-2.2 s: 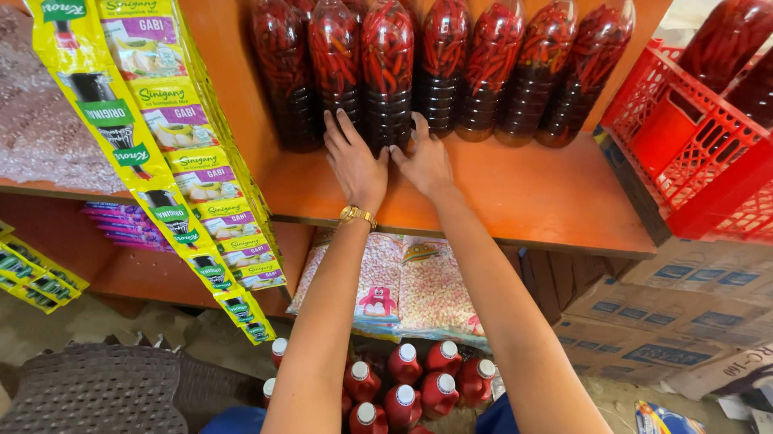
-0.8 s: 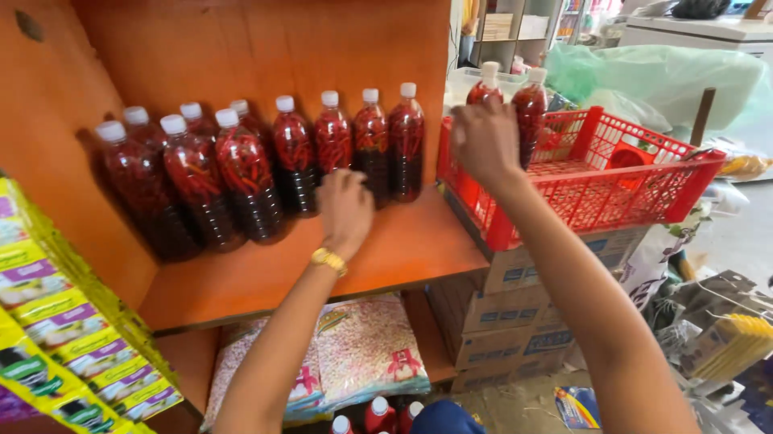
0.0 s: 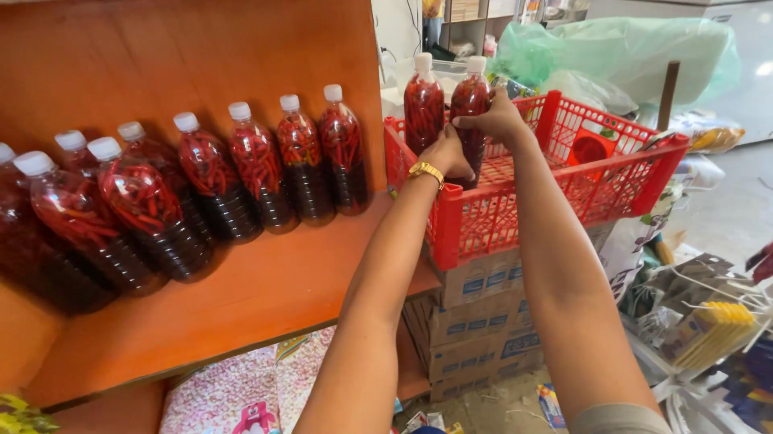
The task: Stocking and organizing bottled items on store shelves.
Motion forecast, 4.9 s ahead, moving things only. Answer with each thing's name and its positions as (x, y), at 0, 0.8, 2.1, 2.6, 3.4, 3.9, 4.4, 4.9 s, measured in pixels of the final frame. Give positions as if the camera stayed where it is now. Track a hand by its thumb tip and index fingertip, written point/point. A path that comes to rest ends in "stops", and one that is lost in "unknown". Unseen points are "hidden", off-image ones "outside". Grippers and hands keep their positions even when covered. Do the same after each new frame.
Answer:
clear bottle of red chilies in dark liquid: (470, 121) (484, 124) (217, 252) (221, 232) (199, 194) (188, 202) stops
left hand: (471, 181)/(443, 125) (492, 152)/(474, 108) (236, 312)/(204, 272) (228, 313)/(201, 289) (195, 279)/(184, 269) (190, 288)/(170, 254) (199, 292)/(180, 254) (200, 294)/(185, 256)
right hand: (458, 125)/(494, 98) (469, 140)/(510, 95) (173, 277)/(207, 211) (214, 313)/(234, 264) (188, 267)/(217, 229) (198, 275)/(215, 232) (206, 281)/(217, 250) (210, 278)/(225, 252)

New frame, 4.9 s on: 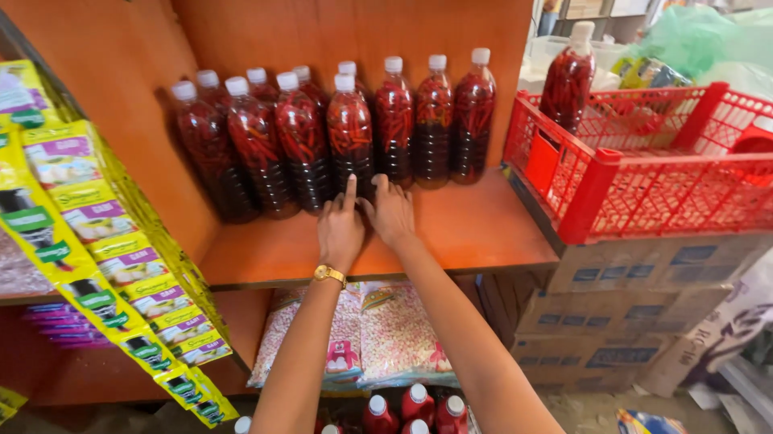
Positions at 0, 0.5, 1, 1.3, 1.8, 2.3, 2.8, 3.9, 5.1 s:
clear bottle of red chilies in dark liquid: (566, 84) (566, 84) (566, 84) (566, 84) (566, 84) (578, 82) (574, 87) (511, 132) (419, 190)
left hand: (353, 211)/(351, 175) (356, 207)/(355, 172) (356, 210)/(355, 176) (357, 203)/(359, 182) (495, 140)/(497, 141) (574, 111)/(557, 90) (562, 120)/(551, 91) (518, 170)/(476, 110) (425, 248)/(387, 206)
right hand: (360, 200)/(376, 181) (364, 199)/(380, 183) (364, 201)/(380, 185) (377, 192)/(388, 178) (581, 61)/(587, 54) (569, 88)/(597, 62) (559, 105)/(589, 78) unknown

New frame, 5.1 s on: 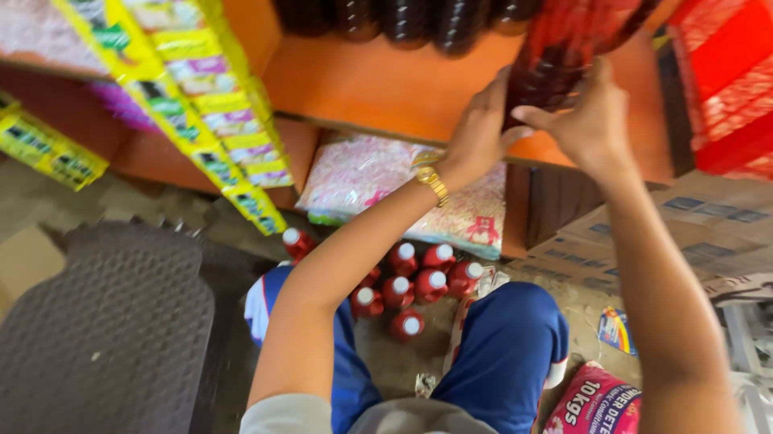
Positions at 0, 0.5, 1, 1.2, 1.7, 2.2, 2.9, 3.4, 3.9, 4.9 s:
clear bottle of red chilies in dark liquid: (562, 48) outside outside outside hidden hidden hidden hidden hidden outside
red ketchup jug with white cap: (408, 325) (408, 325) (408, 325) (408, 325) (408, 325) (408, 325) (414, 332) (414, 336) (412, 336) (605, 208)
left hand: (533, 130)/(506, 61) (510, 73)/(486, 28) (506, 71)/(492, 24) (504, 72)/(491, 25) (487, 127)/(503, 103) (411, 280)/(416, 269) (416, 356)/(400, 318) (416, 343)/(407, 322) (415, 344)/(409, 327) (543, 278)/(530, 215)
right hand: (522, 109)/(574, 70) (504, 38)/(551, 6) (505, 41)/outside (505, 44)/(555, 5) (542, 99)/(557, 95) (443, 296)/(443, 291) (422, 344)/(419, 323) (418, 348)/(426, 342) (416, 350)/(424, 345) (649, 193)/(636, 204)

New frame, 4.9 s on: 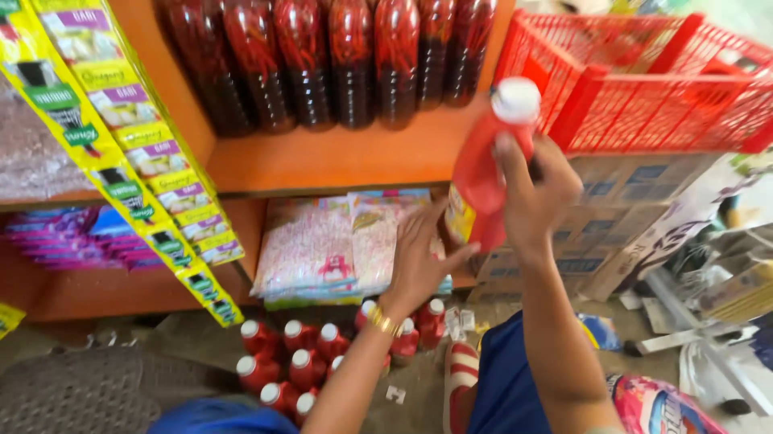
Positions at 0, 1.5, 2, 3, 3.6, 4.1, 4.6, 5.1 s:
red ketchup jug with white cap: (489, 171) (456, 29) (455, 33) stops
left hand: (472, 248)/(443, 198) (430, 112)/(425, 98) (425, 113)/(422, 108) (426, 114)/(423, 108) stops
right hand: (503, 141)/(502, 155) (428, 84)/(475, 70) (433, 90)/(474, 71) (430, 95)/(468, 67) stops

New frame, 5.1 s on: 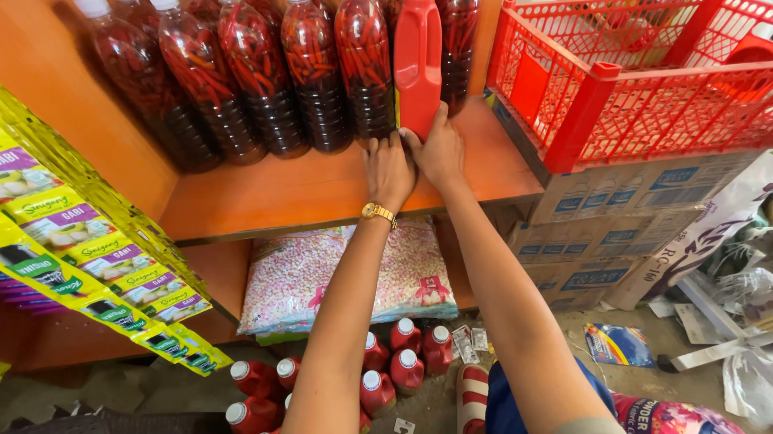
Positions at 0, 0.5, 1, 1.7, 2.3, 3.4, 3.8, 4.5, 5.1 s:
red ketchup jug with white cap: (418, 68) (420, 76) (397, 68) stops
red ketchup jug with white cap: (376, 391) (376, 391) (376, 391) (366, 390) (360, 390) (359, 396) (353, 365) (342, 305) (424, 183)
left hand: (405, 152)/(397, 138) (405, 151)/(396, 126) (392, 245)/(389, 220) (358, 373)/(358, 361) (364, 398)/(351, 371) (356, 386)/(346, 362) (356, 387)/(360, 344) (375, 369)/(367, 324) (432, 256)/(410, 208)
right hand: (402, 130)/(441, 101) (414, 139)/(440, 109) (402, 247)/(399, 221) (366, 377)/(361, 365) (379, 398)/(362, 375) (362, 399)/(359, 383) (347, 351)/(357, 351) (365, 356)/(377, 286) (425, 241)/(467, 194)

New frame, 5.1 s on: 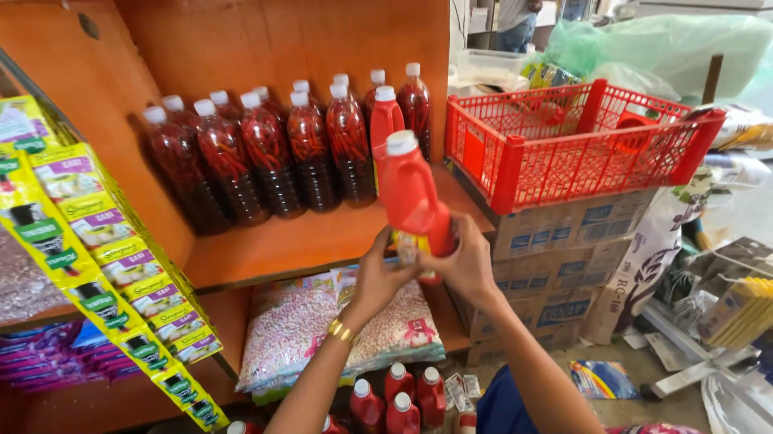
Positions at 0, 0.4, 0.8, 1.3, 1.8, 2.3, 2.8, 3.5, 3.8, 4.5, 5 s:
red ketchup jug with white cap: (414, 207) (432, 169) (431, 149) (430, 138) (426, 140) (423, 137) stops
left hand: (423, 265)/(404, 231) (431, 228)/(406, 185) (424, 209)/(404, 173) (423, 201)/(404, 168) (414, 201)/(403, 171) (414, 205)/(405, 173) stops
right hand: (417, 252)/(445, 217) (422, 210)/(459, 185) (414, 191)/(451, 168) (414, 178)/(456, 155) (413, 184)/(448, 154) (413, 184)/(439, 159) (423, 187)/(439, 163) (421, 186)/(434, 165) stops

